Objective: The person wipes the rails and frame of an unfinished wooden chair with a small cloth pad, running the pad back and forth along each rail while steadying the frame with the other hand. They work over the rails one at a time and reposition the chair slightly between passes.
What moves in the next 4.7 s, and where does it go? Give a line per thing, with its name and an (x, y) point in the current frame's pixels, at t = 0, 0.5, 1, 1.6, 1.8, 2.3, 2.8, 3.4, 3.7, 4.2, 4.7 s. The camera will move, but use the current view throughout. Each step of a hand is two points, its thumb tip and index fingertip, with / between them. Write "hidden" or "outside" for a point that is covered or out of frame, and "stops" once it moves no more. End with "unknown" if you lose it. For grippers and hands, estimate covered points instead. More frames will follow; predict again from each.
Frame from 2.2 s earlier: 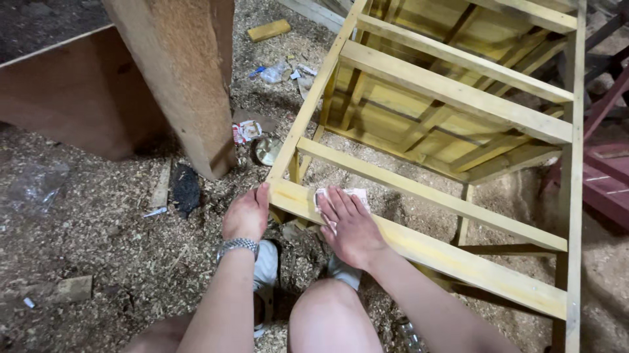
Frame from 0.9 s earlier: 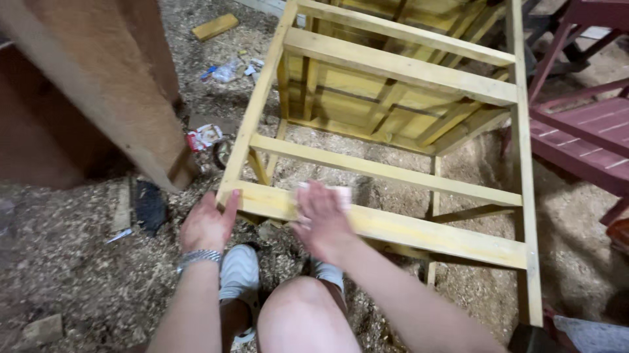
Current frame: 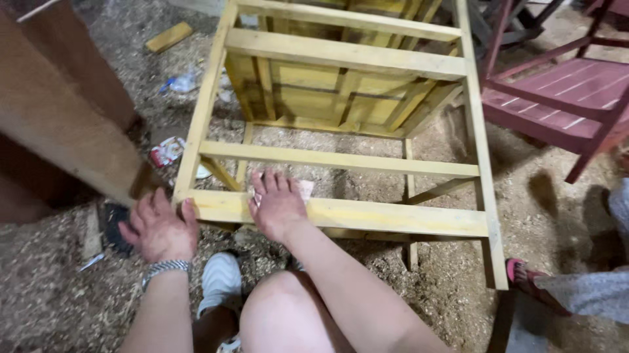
pink and white sanding pad: (290, 192) (347, 200) (392, 221) (417, 221) (399, 210) (416, 217) (415, 211) (436, 211) (450, 204) (469, 208) (424, 211)
left hand: (195, 201)/(171, 192) (270, 192)/(256, 194) (284, 189)/(271, 183) (315, 196)/(297, 189) (317, 197)/(298, 187) (314, 197)/(296, 189) (310, 198)/(292, 193) (307, 198)/(289, 194) (309, 200)/(295, 195) (310, 197)/(294, 191) (318, 199)/(301, 186)
right hand: (256, 203)/(258, 173) (311, 202)/(320, 177) (356, 228)/(363, 194) (387, 229)/(391, 200) (364, 204)/(373, 186) (386, 212)/(390, 191) (404, 216)/(407, 196) (424, 216)/(431, 197) (445, 199)/(446, 196) (454, 212)/(459, 189) (415, 220)/(411, 188)

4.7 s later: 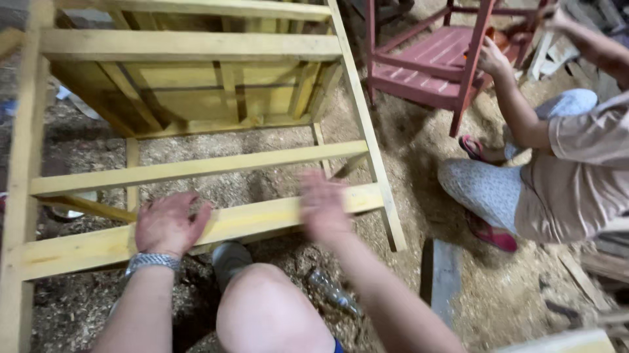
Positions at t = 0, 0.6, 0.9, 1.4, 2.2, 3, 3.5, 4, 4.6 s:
pink and white sanding pad: (322, 189) (285, 197) (255, 167) (207, 160) (228, 151) (249, 161) (340, 152) (258, 165) (288, 163)
left hand: (211, 205)/(193, 194) (217, 218)/(213, 189) (206, 175)/(220, 176) (193, 162)/(197, 163) (208, 155)/(204, 155) (212, 203)/(195, 165) (212, 205)/(195, 167) stops
right hand: (316, 200)/(306, 170) (263, 192)/(258, 185) (285, 145)/(261, 137) (219, 174)/(240, 133) (232, 144)/(231, 129) (242, 177)/(234, 153) (330, 158)/(337, 145) (253, 174)/(255, 160) (288, 178)/(274, 154)

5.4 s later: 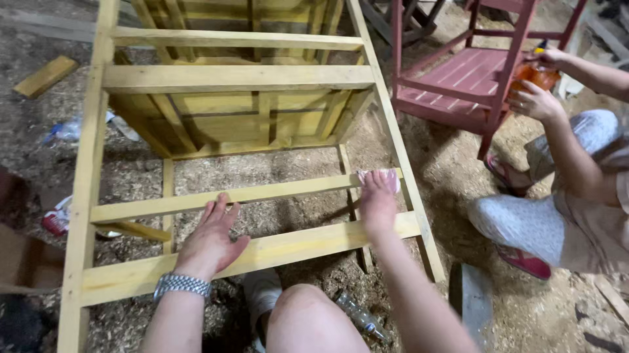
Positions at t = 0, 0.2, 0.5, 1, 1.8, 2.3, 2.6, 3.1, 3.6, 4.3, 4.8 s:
pink and white sanding pad: (378, 180) (304, 185) (390, 175) (389, 169) (305, 187) (272, 183) (325, 174) (180, 186) (140, 187) (40, 215) (90, 247)
left hand: (247, 239)/(234, 201) (247, 236)/(233, 196) (246, 235)/(233, 195) (245, 238)/(232, 199) (247, 236)/(233, 197) (191, 248)/(169, 211) (163, 251)/(131, 220) (145, 264)/(109, 241) (140, 272)/(114, 244) (25, 225)/(16, 218) (117, 264)/(90, 249)
right hand: (366, 192)/(364, 172) (302, 200)/(298, 182) (384, 187)/(382, 169) (379, 182)/(379, 165) (307, 205)/(299, 191) (275, 203)/(261, 182) (322, 186)/(310, 167) (194, 210)/(167, 192) (148, 208)/(129, 193) (154, 195)/(154, 193) (149, 243)/(147, 228)

